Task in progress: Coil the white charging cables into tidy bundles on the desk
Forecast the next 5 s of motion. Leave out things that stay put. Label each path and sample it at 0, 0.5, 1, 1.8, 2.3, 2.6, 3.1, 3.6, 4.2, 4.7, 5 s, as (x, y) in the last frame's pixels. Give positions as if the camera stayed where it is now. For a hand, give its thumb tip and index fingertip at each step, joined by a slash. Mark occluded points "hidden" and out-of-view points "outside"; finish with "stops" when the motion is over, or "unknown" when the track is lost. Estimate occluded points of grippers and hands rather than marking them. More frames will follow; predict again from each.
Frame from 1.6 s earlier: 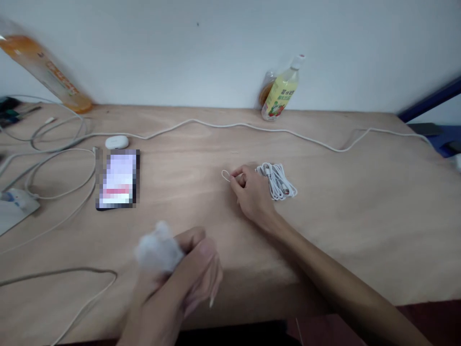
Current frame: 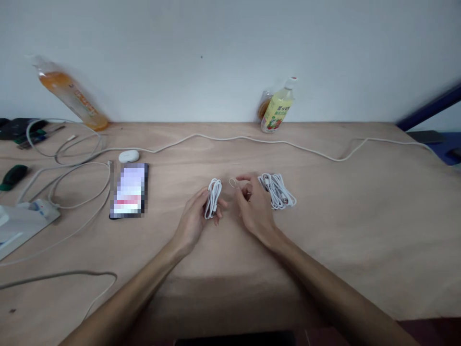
white USB charging cable: (213, 198) (215, 201) (221, 205) (221, 204) (228, 202) (228, 200) (228, 198) (230, 200) (230, 205) (228, 200) (226, 202)
left hand: (217, 189)/(222, 193) (223, 192)/(228, 193) (221, 195)/(225, 198) (229, 199)/(229, 196) (228, 199)/(229, 189) (225, 196)/(224, 191) (225, 198)/(216, 193) (231, 201)/(219, 193) (235, 204)/(228, 205) (217, 189)/(217, 195) (215, 188)/(212, 203)
right hand: (235, 187)/(234, 181) (224, 192)/(223, 193) (219, 196)/(226, 200) (221, 207)/(226, 210) (224, 209)/(226, 201) (224, 199)/(225, 201) (232, 193)/(233, 201) (232, 195)/(243, 196) (230, 198)/(234, 205) (244, 187)/(239, 190) (238, 191)/(238, 201)

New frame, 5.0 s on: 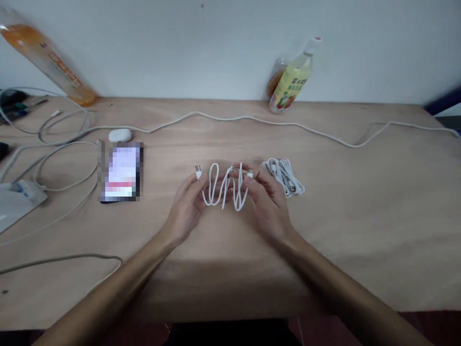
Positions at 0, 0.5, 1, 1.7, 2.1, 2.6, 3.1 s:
left hand: (215, 172)/(210, 188) (223, 180)/(234, 188) (226, 181)/(234, 182) stops
right hand: (241, 176)/(240, 187) (231, 184)/(229, 197) (233, 183)/(226, 192) (228, 186)/(223, 197) stops

